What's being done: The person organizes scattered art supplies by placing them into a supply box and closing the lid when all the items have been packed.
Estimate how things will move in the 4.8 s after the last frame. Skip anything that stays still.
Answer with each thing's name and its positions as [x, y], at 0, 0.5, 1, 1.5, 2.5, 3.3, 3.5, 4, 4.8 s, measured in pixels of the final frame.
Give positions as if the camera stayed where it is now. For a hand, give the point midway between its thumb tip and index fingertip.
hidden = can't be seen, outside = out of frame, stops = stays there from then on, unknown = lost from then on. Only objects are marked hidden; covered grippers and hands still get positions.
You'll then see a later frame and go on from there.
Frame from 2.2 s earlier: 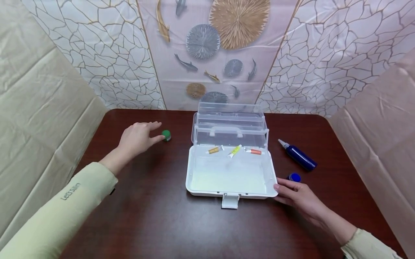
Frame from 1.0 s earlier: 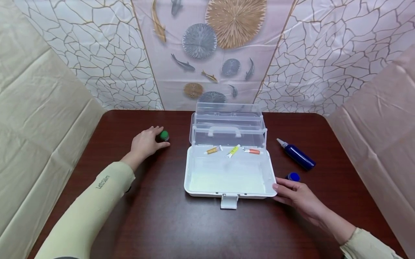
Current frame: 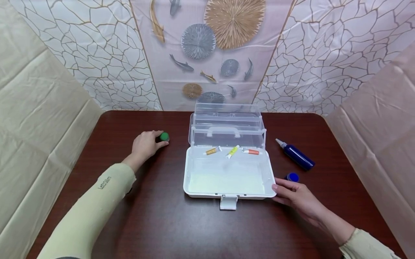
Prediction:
small green paint jar: [164, 137] [166, 138] [169, 136] [178, 126] [208, 117] [210, 120] stops
left hand: [170, 137] [172, 137] [174, 136] [184, 127] [210, 124] [215, 125] [214, 124] [213, 121] [194, 132]

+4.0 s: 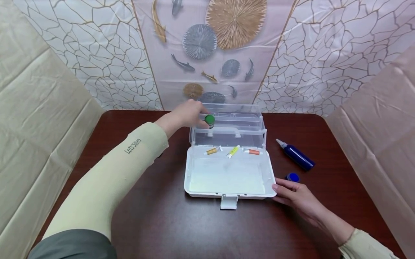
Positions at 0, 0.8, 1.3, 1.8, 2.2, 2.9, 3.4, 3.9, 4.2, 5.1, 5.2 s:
left hand: [214, 121] [195, 132] [181, 151] [183, 166] [188, 172] [192, 179] stops
right hand: [276, 182] [275, 182] [276, 182] [275, 182] [275, 182] [275, 181] [274, 181] [275, 181] [280, 170] [295, 146] [295, 147]

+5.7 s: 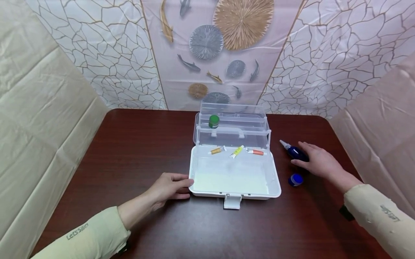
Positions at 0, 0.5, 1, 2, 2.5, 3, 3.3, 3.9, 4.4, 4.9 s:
dark blue squeeze bottle: [299, 155] [299, 155] [299, 154] [295, 154] [301, 149] [291, 150] [279, 153] [252, 168] [243, 173] [238, 176]
right hand: [299, 152] [298, 153] [298, 154] [296, 153] [298, 147] [290, 148] [278, 150] [252, 165] [244, 172] [240, 174]

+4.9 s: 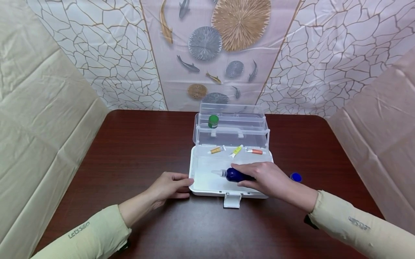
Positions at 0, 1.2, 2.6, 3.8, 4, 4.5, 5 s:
right hand: [239, 173] [233, 177] [235, 177] [278, 152] [284, 151] [295, 158] [296, 169]

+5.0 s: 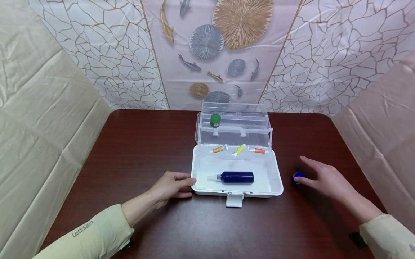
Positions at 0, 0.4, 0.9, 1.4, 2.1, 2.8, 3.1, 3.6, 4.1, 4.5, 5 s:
small blue paint jar: [298, 178] [298, 178] [298, 178] [299, 178] [299, 168] [289, 141] [275, 131] [252, 121] [237, 119] [233, 121] [232, 121]
right hand: [300, 168] [300, 173] [299, 176] [299, 176] [300, 166] [289, 140] [275, 130] [254, 124] [240, 122] [235, 123] [233, 122]

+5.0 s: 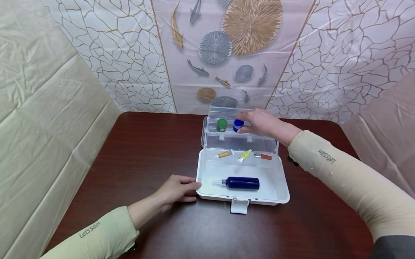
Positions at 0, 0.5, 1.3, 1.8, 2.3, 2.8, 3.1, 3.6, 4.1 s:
left hand: [204, 183] [204, 183] [204, 180] [200, 155] [195, 136] [200, 131] [202, 131] [205, 132] [207, 133]
right hand: [240, 127] [240, 126] [256, 122] [272, 122] [286, 120] [293, 126] [290, 132] [285, 136] [280, 136]

